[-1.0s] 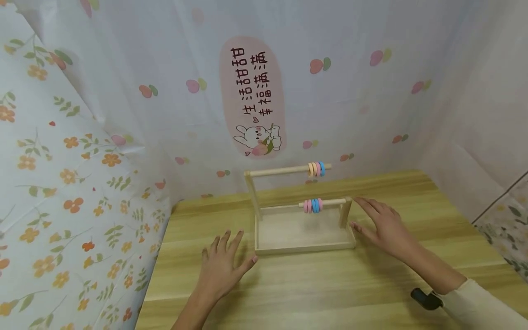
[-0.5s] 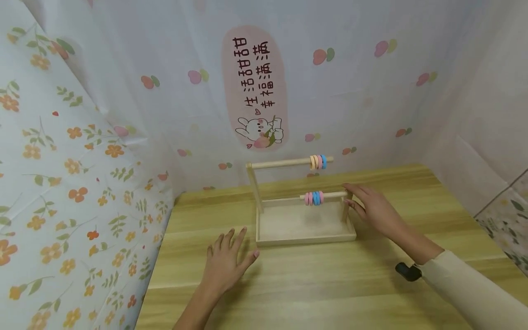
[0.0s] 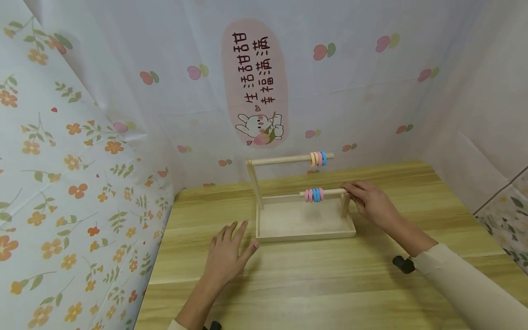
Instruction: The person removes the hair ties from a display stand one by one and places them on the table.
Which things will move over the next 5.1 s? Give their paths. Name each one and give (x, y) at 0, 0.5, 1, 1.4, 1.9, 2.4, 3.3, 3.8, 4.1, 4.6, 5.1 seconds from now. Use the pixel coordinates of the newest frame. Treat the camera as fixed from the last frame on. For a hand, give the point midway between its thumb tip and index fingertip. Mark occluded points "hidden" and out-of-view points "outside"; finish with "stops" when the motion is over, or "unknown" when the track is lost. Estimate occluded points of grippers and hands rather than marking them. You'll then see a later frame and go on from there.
light pink hair tie: (306, 195) (306, 195) (306, 195) (306, 195) (306, 195) (306, 195) (307, 196) (306, 197) (304, 197) (294, 198) (283, 208)
left hand: (255, 233) (263, 227) (278, 217) (288, 210) (298, 203) (305, 198) (312, 195) (311, 196) (309, 195) (299, 199) (291, 210)

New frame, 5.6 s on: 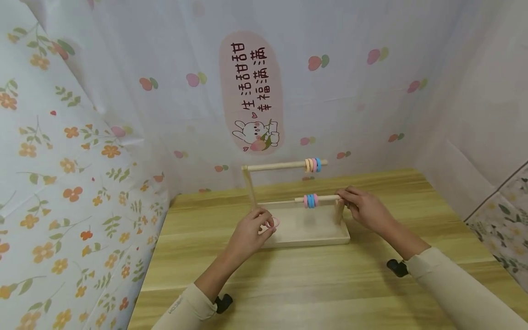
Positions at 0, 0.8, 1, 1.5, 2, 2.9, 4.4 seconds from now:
light pink hair tie: (272, 223) (263, 252) (261, 262) (257, 273) (254, 277) stops
left hand: (277, 229) (265, 258) (263, 266) (258, 277) (255, 284) (266, 259) (289, 211)

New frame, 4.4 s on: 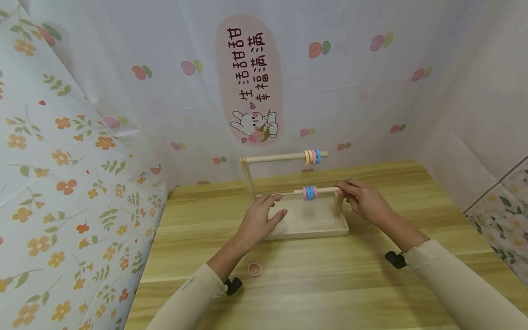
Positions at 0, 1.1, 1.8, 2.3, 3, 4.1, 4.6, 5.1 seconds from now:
pink hair tie: (304, 193) (304, 193) (305, 194) (304, 194) (294, 194) (277, 207) (277, 220) (278, 233)
left hand: (287, 204) (302, 198) (308, 193) (309, 193) (300, 193) (283, 213) (281, 226) (279, 238)

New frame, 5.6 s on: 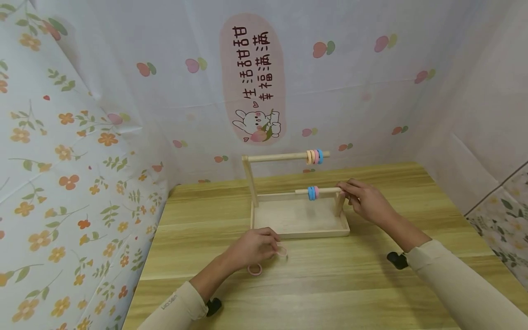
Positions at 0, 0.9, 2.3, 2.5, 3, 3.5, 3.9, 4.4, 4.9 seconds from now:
pink hair tie: (280, 251) (277, 266) stops
left hand: (279, 254) (275, 269) (289, 250) (290, 237) (291, 215) (292, 203) (297, 199) (303, 195) (309, 195)

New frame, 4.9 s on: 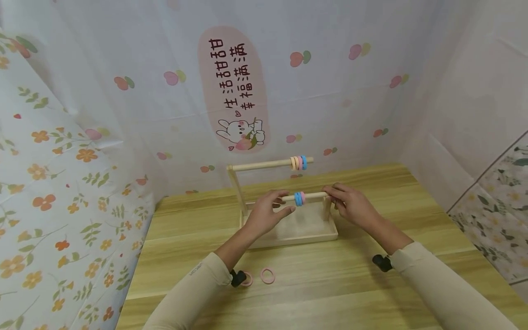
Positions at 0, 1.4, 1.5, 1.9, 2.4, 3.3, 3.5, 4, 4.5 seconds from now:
blue hair tie: (296, 199) (295, 198) (294, 198) (290, 198) (283, 198) (280, 200) (279, 202) (278, 210) (282, 225)
left hand: (295, 200) (299, 199) (298, 199) (294, 199) (288, 200) (284, 205) (283, 209) (278, 218) (280, 232)

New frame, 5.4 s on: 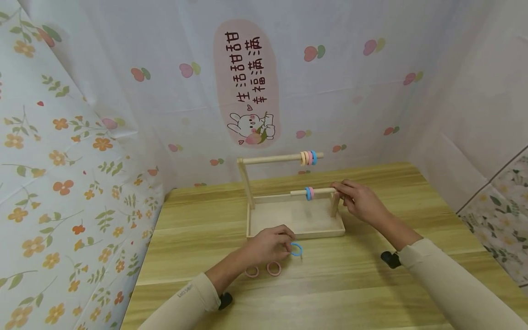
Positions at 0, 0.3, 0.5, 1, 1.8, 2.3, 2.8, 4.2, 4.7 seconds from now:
blue hair tie: (295, 249) (295, 262) (295, 265) stops
left hand: (293, 254) (294, 268) (293, 270) (294, 272) (295, 242) (285, 213) (290, 201) (312, 195) (310, 193)

